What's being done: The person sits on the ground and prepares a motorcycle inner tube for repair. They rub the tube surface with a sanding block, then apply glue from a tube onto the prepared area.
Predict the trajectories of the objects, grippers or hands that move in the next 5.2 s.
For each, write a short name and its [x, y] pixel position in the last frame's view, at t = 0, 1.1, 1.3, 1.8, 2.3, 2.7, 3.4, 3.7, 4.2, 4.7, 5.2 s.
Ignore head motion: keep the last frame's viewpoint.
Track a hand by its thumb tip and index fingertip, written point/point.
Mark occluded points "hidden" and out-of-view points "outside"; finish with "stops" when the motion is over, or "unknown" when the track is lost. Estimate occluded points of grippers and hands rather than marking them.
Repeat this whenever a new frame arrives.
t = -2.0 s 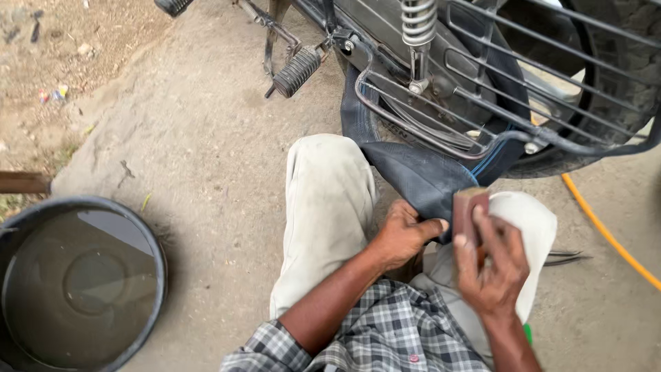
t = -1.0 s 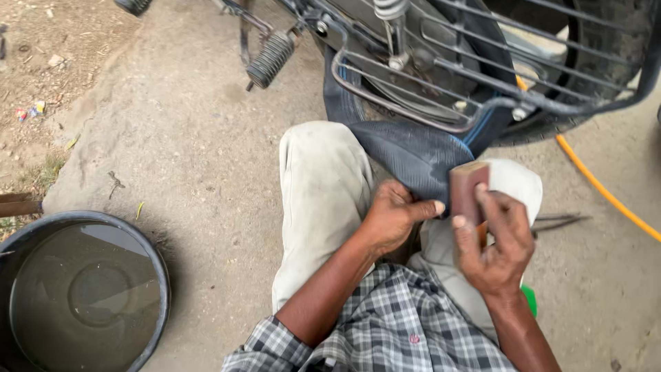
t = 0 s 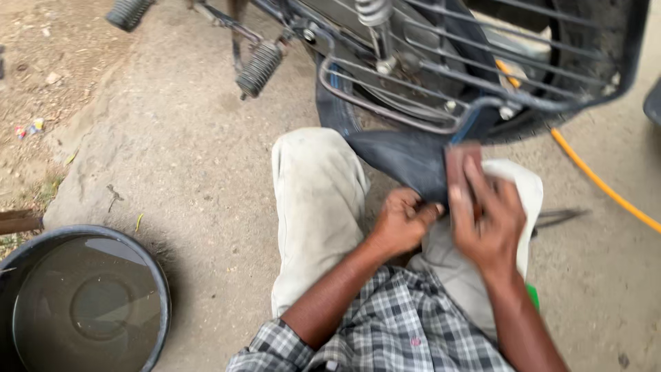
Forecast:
maroon and orange sanding block: [466, 186] [480, 217] [469, 156] [488, 133] [483, 155] [488, 130] [448, 136] [491, 217] [460, 247] [508, 240] [410, 147]
black rubber inner tube: [410, 162] [424, 167] [414, 166] [418, 162] [411, 160] [408, 152] [397, 160] [405, 167] [404, 176] [438, 209] [400, 194]
left hand: [438, 210]/[430, 219] [444, 210]/[427, 222] [441, 221]/[422, 231] [436, 209]/[427, 212] [428, 198]/[423, 202] [424, 188]/[408, 199] [425, 211]/[412, 215] [416, 204]/[415, 195] [415, 219]/[411, 206] [378, 174]/[389, 162] [370, 199]/[384, 198]
right hand: [460, 193]/[473, 166] [470, 207]/[488, 176] [461, 174]/[475, 146] [473, 164]/[490, 136] [468, 158]/[489, 124] [470, 145]/[493, 114] [439, 158]/[449, 127] [508, 209]/[482, 189] [485, 267]/[454, 215] [520, 269]/[496, 228] [417, 142]/[389, 122]

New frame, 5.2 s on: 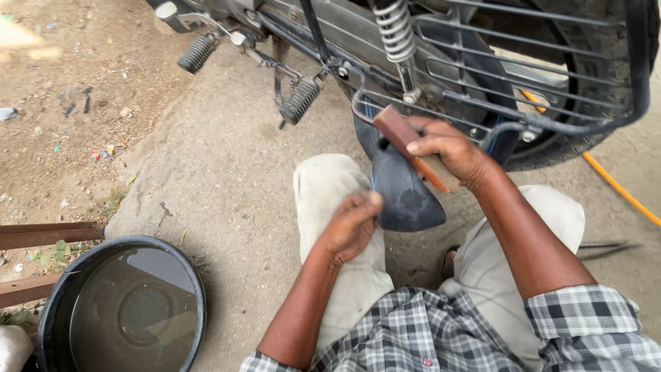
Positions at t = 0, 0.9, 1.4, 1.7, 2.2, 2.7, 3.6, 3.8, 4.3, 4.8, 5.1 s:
maroon and orange sanding block: [415, 150] [501, 220] hidden hidden hidden [490, 188] [491, 147] [497, 208] [485, 203] [482, 136] [487, 191]
black rubber inner tube: [407, 194] [445, 167] [464, 144] [472, 153] [487, 170] [435, 142] [442, 155] [458, 169] [449, 160] [437, 147] [443, 154]
left hand: [379, 197]/[392, 198] [459, 198]/[460, 179] [484, 177]/[482, 159] unknown
right hand: [419, 143]/[398, 128] [508, 210]/[500, 187] unknown

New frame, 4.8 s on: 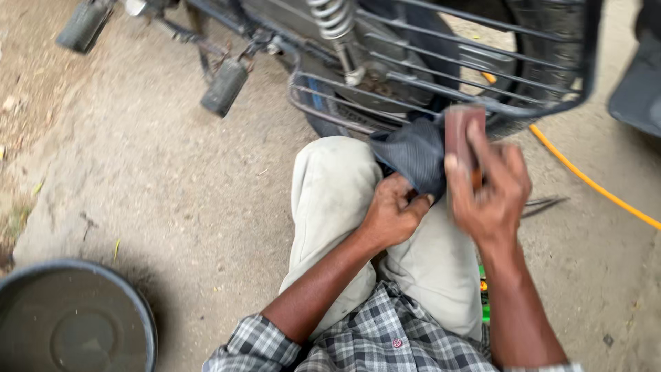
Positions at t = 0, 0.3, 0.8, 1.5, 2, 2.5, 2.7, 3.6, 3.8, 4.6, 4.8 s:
maroon and orange sanding block: [466, 151] [468, 210] [476, 153] [472, 234] [476, 200] [477, 191] [453, 217] [460, 170] [471, 205] [481, 167] [478, 191]
black rubber inner tube: [415, 155] [422, 165] [423, 164] [440, 182] [420, 176] [415, 169] [414, 169] [411, 161] [412, 178] [417, 180] [425, 176]
left hand: [428, 202]/[432, 196] [429, 209]/[436, 198] [433, 215]/[431, 213] [438, 222]/[450, 204] [412, 214]/[420, 195] [426, 214]/[428, 191] [428, 211]/[426, 200] [428, 212]/[428, 204] [418, 215]/[422, 196] [426, 218]/[431, 203] [434, 215]/[436, 210]
right hand: [457, 182]/[479, 152] [453, 196]/[477, 168] [467, 184]/[492, 157] [460, 208]/[487, 178] [478, 213]/[491, 187] [470, 210]/[492, 179] [444, 208]/[469, 173] [443, 186]/[462, 154] [453, 195]/[477, 160] [462, 185]/[483, 157] [461, 197]/[478, 167]

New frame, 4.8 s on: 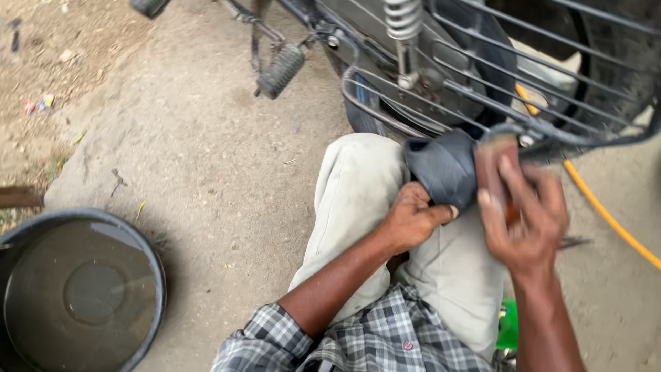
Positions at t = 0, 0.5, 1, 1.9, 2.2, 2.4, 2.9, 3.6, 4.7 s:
maroon and orange sanding block: [499, 184] [482, 128] [490, 116] [498, 198] [485, 201] [523, 183] [479, 215] [521, 186] [515, 135]
black rubber inner tube: [444, 168] [434, 155] [431, 160] [441, 171] [431, 177] [438, 175] [442, 165] [446, 180] [443, 165]
left hand: [453, 209]/[454, 204] [446, 205]/[448, 198] [435, 200]/[441, 181] [434, 167]/[455, 167] [449, 178]/[454, 170] [441, 177]/[440, 160] [451, 174]/[451, 162] [452, 184]/[455, 169] [450, 182]/[454, 166]
right hand: [482, 190]/[500, 159] [474, 167]/[493, 133] [480, 149]/[503, 114] [492, 206]/[519, 178] [472, 192]/[502, 159] [486, 187]/[522, 152] [473, 196]/[506, 161] [498, 186]/[531, 156] [491, 160]/[522, 136]

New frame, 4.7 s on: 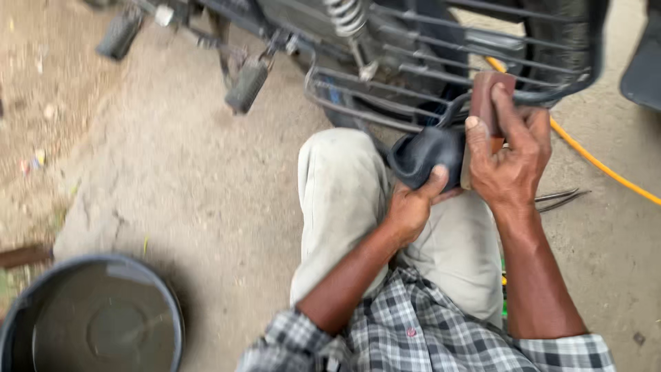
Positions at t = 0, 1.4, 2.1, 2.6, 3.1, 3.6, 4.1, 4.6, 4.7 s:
maroon and orange sanding block: [489, 122] [469, 194] [459, 202] [465, 181] [460, 109] [467, 99] [498, 144] [485, 185] [478, 176]
black rubber inner tube: [428, 158] [416, 155] [420, 153] [420, 155] [416, 141] [412, 149] [418, 158] [432, 155] [430, 161]
left hand: [436, 174]/[439, 158] [430, 173]/[439, 173] [437, 192]/[436, 169] [440, 189]/[442, 179] [440, 186]/[438, 172] [429, 183]/[429, 173] [439, 192]/[442, 187] [447, 192]/[449, 188] [451, 198]/[455, 193]
right hand: [470, 148]/[495, 122] [471, 192]/[488, 166] [457, 201]/[475, 169] [457, 173]/[470, 144] [457, 144]/[472, 112] [456, 137]/[473, 108] [473, 165]/[490, 135] [472, 174]/[488, 145] [456, 177]/[467, 148]

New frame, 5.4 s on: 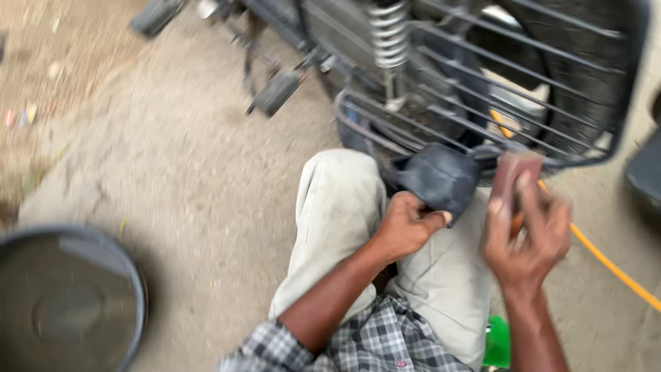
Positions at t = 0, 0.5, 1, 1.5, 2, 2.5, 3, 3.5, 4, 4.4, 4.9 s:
maroon and orange sanding block: [512, 200] [473, 221] [463, 197] [474, 210] [457, 210] [467, 224] [476, 187] [479, 129] [488, 132] [464, 129] [477, 187]
black rubber inner tube: [438, 180] [437, 174] [421, 172] [418, 172] [417, 164] [430, 177] [432, 175] [431, 167] [426, 173] [417, 166] [418, 163]
left hand: [450, 214]/[452, 212] [442, 215]/[434, 218] [432, 211]/[439, 204] [427, 215]/[427, 187] [430, 210]/[434, 192] [438, 218]/[443, 208] [441, 218]/[448, 205] [441, 211]/[446, 196] [434, 209]/[438, 193] [429, 205]/[435, 183] [426, 200]/[427, 183]
right hand: [490, 187]/[510, 164] [467, 203]/[488, 173] [442, 185]/[457, 153] [474, 217]/[490, 193] [449, 221]/[468, 192] [453, 214]/[466, 186] [461, 197]/[482, 170] [468, 171]/[488, 147] [471, 162]/[491, 138] [450, 162]/[469, 133] [461, 203]/[479, 179]

